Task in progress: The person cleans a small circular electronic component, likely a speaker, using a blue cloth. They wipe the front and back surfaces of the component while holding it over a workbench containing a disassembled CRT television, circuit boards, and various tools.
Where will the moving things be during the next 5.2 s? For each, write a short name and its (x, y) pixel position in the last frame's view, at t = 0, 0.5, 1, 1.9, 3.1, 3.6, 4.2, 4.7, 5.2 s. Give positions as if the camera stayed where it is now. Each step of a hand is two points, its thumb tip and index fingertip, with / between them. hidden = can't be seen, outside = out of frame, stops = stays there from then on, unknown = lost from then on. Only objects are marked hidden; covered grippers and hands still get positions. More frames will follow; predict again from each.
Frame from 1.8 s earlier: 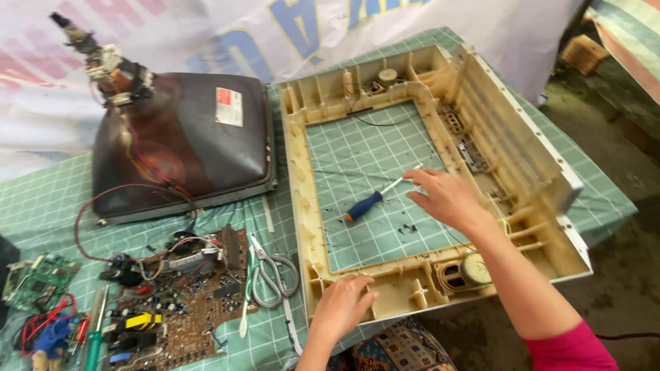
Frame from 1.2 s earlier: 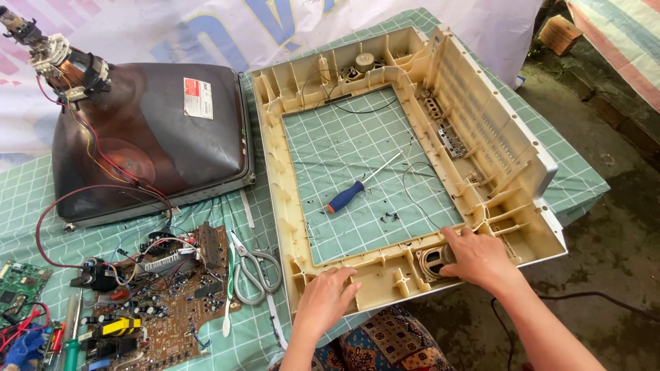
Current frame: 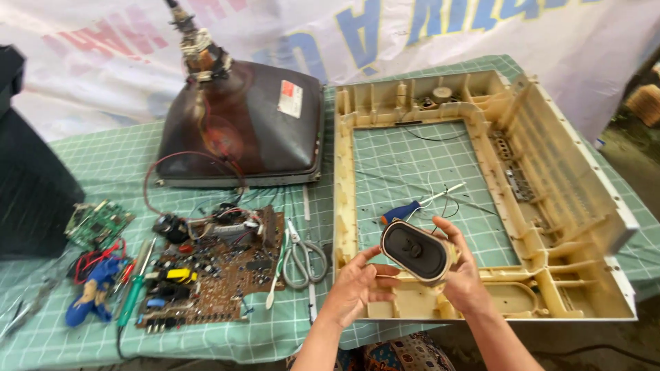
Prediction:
small oval speaker: (416, 250) (325, 287) (319, 262) (373, 237) (382, 239) (392, 225) (393, 224) (388, 237) (410, 219)
blue cloth with tan patch: (93, 293) (93, 293) (93, 293) (93, 293) (93, 293) (93, 293) (95, 279) (93, 246) (351, 206)
left hand: (376, 270)/(385, 250) (327, 287)/(330, 264) (320, 260)/(325, 246) (370, 245)/(366, 223) (380, 255)/(363, 230) (160, 254)/(148, 242) (82, 281)/(81, 278) (72, 253)/(76, 248) (339, 207)/(341, 194)
right hand: (423, 273)/(435, 220) (340, 304)/(339, 275) (329, 275)/(329, 227) (376, 234)/(368, 219) (386, 226)/(387, 216) (400, 209)/(407, 201) (402, 207)/(403, 195) (388, 229)/(390, 211) (413, 208)/(416, 199)

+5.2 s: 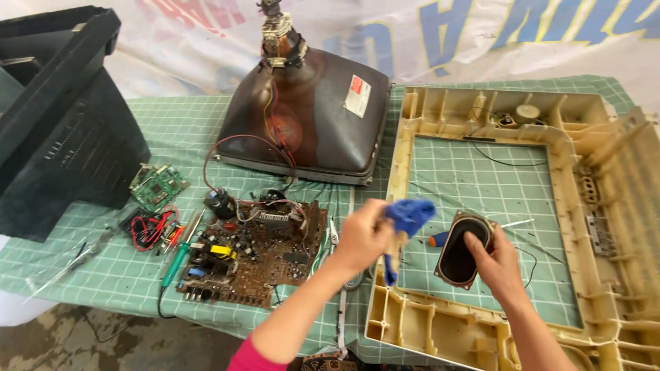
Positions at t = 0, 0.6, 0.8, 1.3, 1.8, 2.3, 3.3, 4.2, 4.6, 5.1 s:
small oval speaker: (463, 250) (487, 242) (467, 250) (398, 251) (393, 249) (402, 259) (406, 263) stops
blue cloth with tan patch: (403, 227) (449, 294) (436, 296) (436, 296) (438, 292) (434, 298) (424, 287) (417, 271) (432, 250) (433, 270)
left hand: (390, 224)/(394, 211) (441, 301)/(444, 289) (431, 261)/(433, 225) (384, 230)/(407, 236) (374, 234)/(380, 224) (376, 238)/(384, 233) (387, 246)/(390, 235) (389, 247)/(394, 241) (394, 250)/(397, 233) (391, 248)/(392, 234)
right hand: (468, 238)/(473, 228) (491, 226)/(495, 221) (471, 229)/(471, 221) (437, 267)/(438, 242) (462, 289)/(451, 283) (450, 270)/(436, 256) (437, 288)/(414, 271) (422, 284)/(403, 265) (437, 267)/(422, 244) (440, 283)/(420, 262)

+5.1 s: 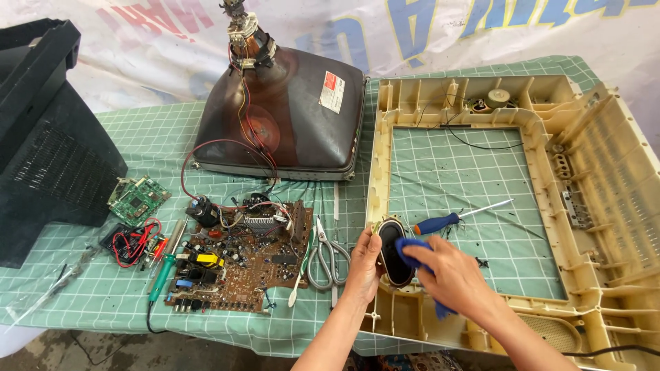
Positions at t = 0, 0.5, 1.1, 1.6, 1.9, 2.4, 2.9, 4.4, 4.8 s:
small oval speaker: (395, 253) (393, 251) (395, 253) (396, 252) (399, 256) (397, 262) (397, 256) (418, 247) (409, 248)
blue cloth with tan patch: (417, 255) (417, 269) (419, 262) (415, 276) (414, 242) (407, 240) (417, 250) (444, 305) (440, 308)
left hand: (375, 238)/(377, 224) (375, 239)/(378, 223) (378, 239)/(378, 224) (378, 238)/(383, 224) (381, 240)/(384, 225) (381, 237)/(383, 226) (380, 239)/(386, 225) (392, 239)/(403, 234) (389, 243)/(406, 240)
right hand: (425, 267)/(405, 249) (428, 278)/(407, 265) (428, 274)/(408, 262) (428, 284)/(407, 275) (422, 260)/(406, 243) (414, 262)/(398, 245) (428, 268)/(408, 252) (431, 267)/(428, 266) (425, 269)/(421, 263)

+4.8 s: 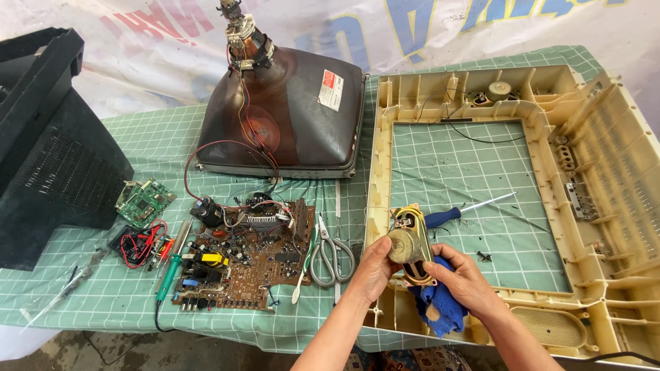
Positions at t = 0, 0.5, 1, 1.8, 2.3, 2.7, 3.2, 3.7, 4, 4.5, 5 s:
small oval speaker: (408, 244) (405, 246) (399, 244) (398, 243) (398, 240) (403, 238) (403, 240) (399, 253) (392, 246) (400, 256) (407, 263)
blue cloth with tan patch: (439, 303) (439, 301) (441, 279) (427, 284) (422, 262) (411, 265) (415, 269) (426, 252) (434, 288) (428, 260) (440, 266)
left hand: (388, 239)/(406, 237) (390, 239)/(395, 233) (388, 238)/(386, 233) (387, 238)/(388, 226) (385, 235)/(387, 236) (385, 234)/(384, 240) (383, 235)/(383, 240) (383, 235)/(387, 236) (374, 233)/(379, 233) (385, 237)/(389, 241) (394, 242)/(400, 247)
right hand: (424, 264)/(421, 259) (420, 267)/(421, 262) (438, 258)/(435, 248) (420, 279)/(418, 252) (416, 269)/(419, 241) (410, 276)/(400, 260) (423, 283)/(410, 267) (431, 253)/(415, 224) (434, 273)/(415, 248) (432, 255)/(419, 234) (422, 248)/(424, 221)

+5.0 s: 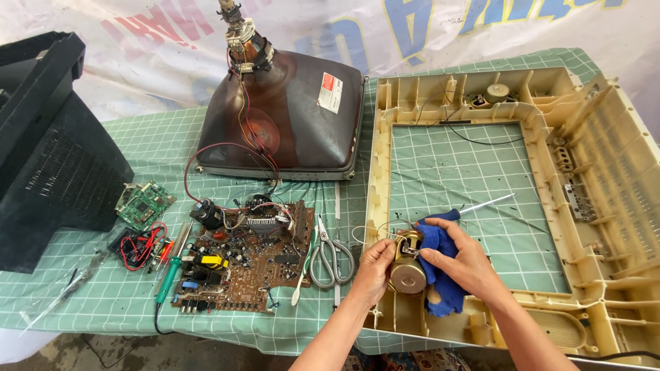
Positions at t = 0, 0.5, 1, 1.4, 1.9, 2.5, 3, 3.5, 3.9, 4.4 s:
small oval speaker: (407, 266) (426, 250) (426, 250) (421, 256) (418, 255) (410, 253) (406, 243) (398, 241) (394, 239) (392, 238)
blue cloth with tan patch: (440, 268) (453, 261) (453, 261) (450, 264) (461, 254) (426, 267) (460, 281) (457, 283) stops
left hand: (394, 245)/(400, 249) (394, 242)/(401, 235) (419, 265)/(421, 251) (427, 274)/(420, 250) (432, 275)/(408, 256) (419, 274)/(404, 252) (411, 252)/(401, 242) (392, 238)/(396, 237) (384, 234)/(391, 231) (378, 232)/(387, 227)
right hand: (423, 250)/(424, 223) (450, 233)/(454, 225) (451, 232)/(455, 224) (442, 236)/(445, 228) (456, 235)/(462, 221) (427, 250)/(422, 246) (461, 279)/(463, 263) (451, 296)/(451, 279) stops

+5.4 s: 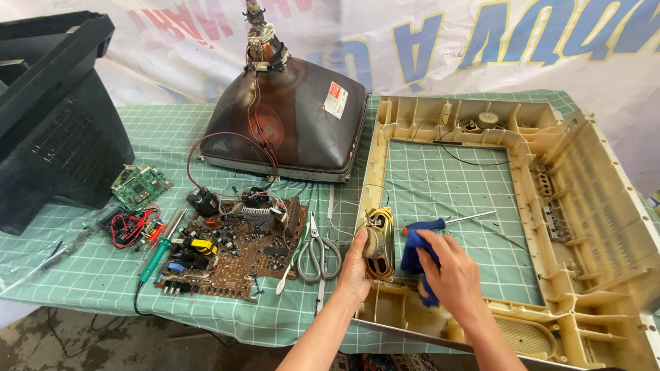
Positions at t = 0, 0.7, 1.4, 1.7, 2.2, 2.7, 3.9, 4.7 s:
small oval speaker: (378, 243) (373, 244) (379, 246) (387, 249) (386, 251) (393, 255) (380, 243) (380, 241)
blue cloth with tan patch: (417, 259) (406, 291) (418, 270) (416, 270) (454, 253) (426, 270) (397, 273) (443, 282)
left hand: (364, 230)/(378, 232) (361, 238)/(368, 235) (377, 246)/(376, 239) (391, 257)/(385, 240) (405, 267)/(388, 252) (404, 268)/(395, 247) (374, 241)/(374, 240) (376, 243)/(373, 234)
right hand: (422, 251)/(420, 234) (400, 270)/(390, 256) (413, 251)/(404, 237) (414, 252)/(406, 236) (412, 250)/(394, 237) (422, 242)/(410, 229) (399, 281)/(391, 268) (393, 284)/(394, 282)

